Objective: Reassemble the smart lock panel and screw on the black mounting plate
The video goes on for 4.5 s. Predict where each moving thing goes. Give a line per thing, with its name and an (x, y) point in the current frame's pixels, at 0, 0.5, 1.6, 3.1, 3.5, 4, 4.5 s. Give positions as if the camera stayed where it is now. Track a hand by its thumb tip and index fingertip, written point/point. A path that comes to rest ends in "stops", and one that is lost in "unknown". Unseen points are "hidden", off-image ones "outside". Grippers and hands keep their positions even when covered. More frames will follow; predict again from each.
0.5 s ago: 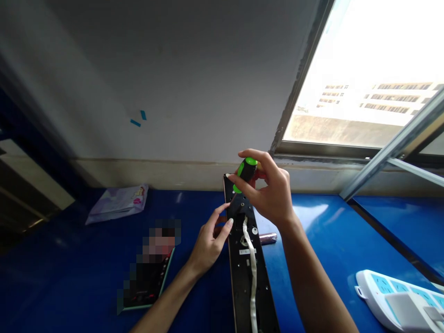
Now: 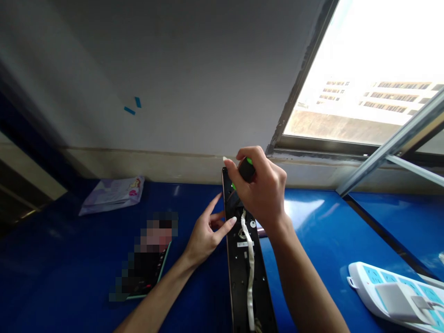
green and black screwdriver: (242, 176) (247, 185) (254, 185) stops
right hand: (228, 164)/(234, 165) (237, 167)/(235, 163) (251, 176)/(238, 160) (246, 178)/(237, 165) (245, 180)/(237, 167) (244, 178)/(239, 165) (249, 180)/(242, 169)

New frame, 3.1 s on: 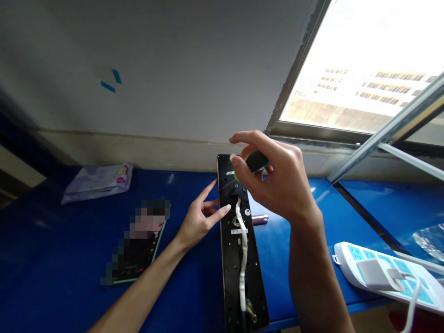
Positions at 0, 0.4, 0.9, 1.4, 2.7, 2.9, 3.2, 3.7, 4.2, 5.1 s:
green and black screwdriver: (245, 169) (246, 169) (246, 169) (248, 170) (249, 171) (248, 172) (246, 175) (249, 175) (248, 174) (279, 168)
left hand: (231, 206)/(218, 181) (231, 206)/(218, 181) (230, 206)/(217, 180) (227, 203)/(219, 182) (230, 196)/(228, 188) (228, 196)/(227, 189) (228, 197)/(227, 189) (228, 196)/(228, 186) (228, 196)/(227, 187) (227, 191)/(230, 189)
right hand: (239, 160)/(229, 146) (237, 162)/(229, 149) (237, 160)/(231, 147) (242, 163)/(234, 151) (243, 163)/(239, 160) (241, 164)/(238, 162) (236, 168)/(242, 175) (237, 176)/(240, 177) (244, 171)/(233, 158) (286, 163)/(272, 150)

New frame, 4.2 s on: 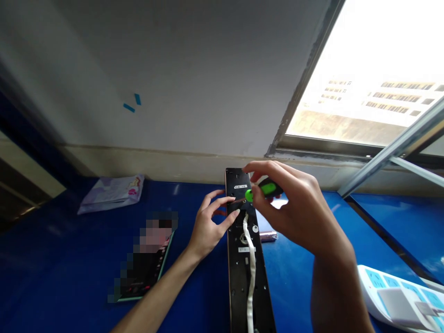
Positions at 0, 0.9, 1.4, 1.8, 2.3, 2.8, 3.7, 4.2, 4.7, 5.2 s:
black smart lock panel: (246, 253) (245, 252) (243, 245) (243, 245) (245, 248) (238, 247) stops
green and black screwdriver: (259, 192) (291, 188) (337, 215) (348, 217) (342, 201) (292, 175) (274, 172) (270, 172) (274, 167) (270, 171)
small black screw: hidden (239, 202) (260, 218) (275, 230) (291, 242) stops
left hand: (236, 210)/(236, 201) (236, 205)/(239, 203) (290, 226)/(287, 231) (288, 236)/(288, 240) (278, 251)/(273, 248) (266, 255)/(258, 255) (245, 214)/(239, 189) (232, 210)/(226, 193) (231, 212)/(222, 193) (234, 214)/(224, 192)
right hand: (255, 189)/(244, 176) (298, 183)/(284, 171) (335, 212)/(320, 194) (345, 213)/(333, 199) (333, 197)/(325, 178) (284, 171)/(285, 152) (263, 164)/(269, 155) (254, 162)/(267, 161) (260, 149)/(277, 166) (269, 161)/(264, 154)

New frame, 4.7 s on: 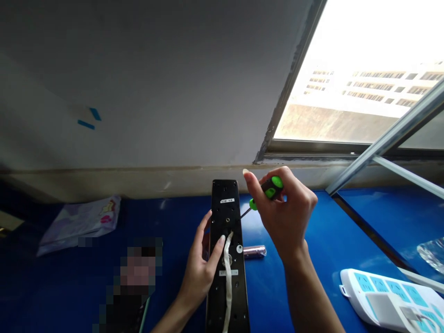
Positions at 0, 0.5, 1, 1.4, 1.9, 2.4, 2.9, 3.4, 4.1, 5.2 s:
green and black screwdriver: (262, 196) (258, 203) (259, 205) (267, 200) (269, 212) (262, 217) (266, 213) (267, 215) (266, 221) (268, 214)
right hand: (245, 175)/(265, 194) (256, 190)/(250, 182) (255, 190)/(247, 175) (252, 181)/(255, 177) (252, 194)/(250, 183) (247, 200)/(245, 195) (253, 198)/(250, 192) (253, 204)/(254, 198) (260, 210)/(251, 201) (262, 210)/(254, 193)

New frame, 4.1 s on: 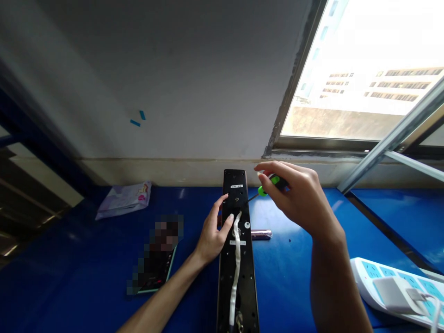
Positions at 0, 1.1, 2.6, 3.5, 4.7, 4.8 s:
green and black screwdriver: (266, 188) (268, 183) (272, 185) (270, 186) (274, 183) (273, 183)
left hand: (232, 214)/(228, 197) (232, 214)/(228, 196) (232, 214)/(229, 196) (233, 213)/(229, 196) (245, 205)/(249, 200) (245, 205)/(250, 201)
right hand: (261, 178)/(255, 174) (263, 180)/(257, 168) (269, 181)/(260, 164) (266, 184)/(259, 173) (276, 180)/(264, 165) (273, 181)/(261, 166)

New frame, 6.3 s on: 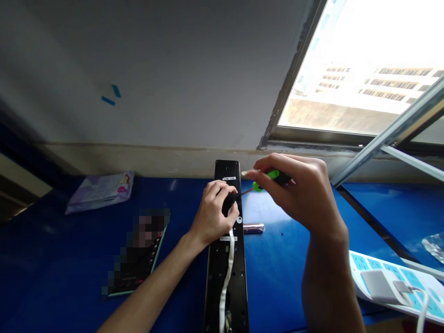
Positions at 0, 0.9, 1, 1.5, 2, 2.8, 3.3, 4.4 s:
green and black screwdriver: (264, 182) (267, 181) (267, 182) (267, 180) (266, 180) (279, 176) (280, 178) (316, 203)
left hand: (233, 202)/(238, 196) (232, 202)/(237, 194) (232, 202)/(237, 194) (232, 203)/(237, 195) (232, 203)/(237, 195) (237, 197)/(241, 195) (240, 194)/(241, 197) (269, 213)/(271, 218)
right hand: (250, 175)/(253, 176) (261, 172)/(253, 165) (266, 176)/(252, 158) (266, 174)/(254, 153) (256, 177)/(252, 162) (281, 171)/(268, 150) (282, 173)/(268, 151) (311, 196)/(299, 176)

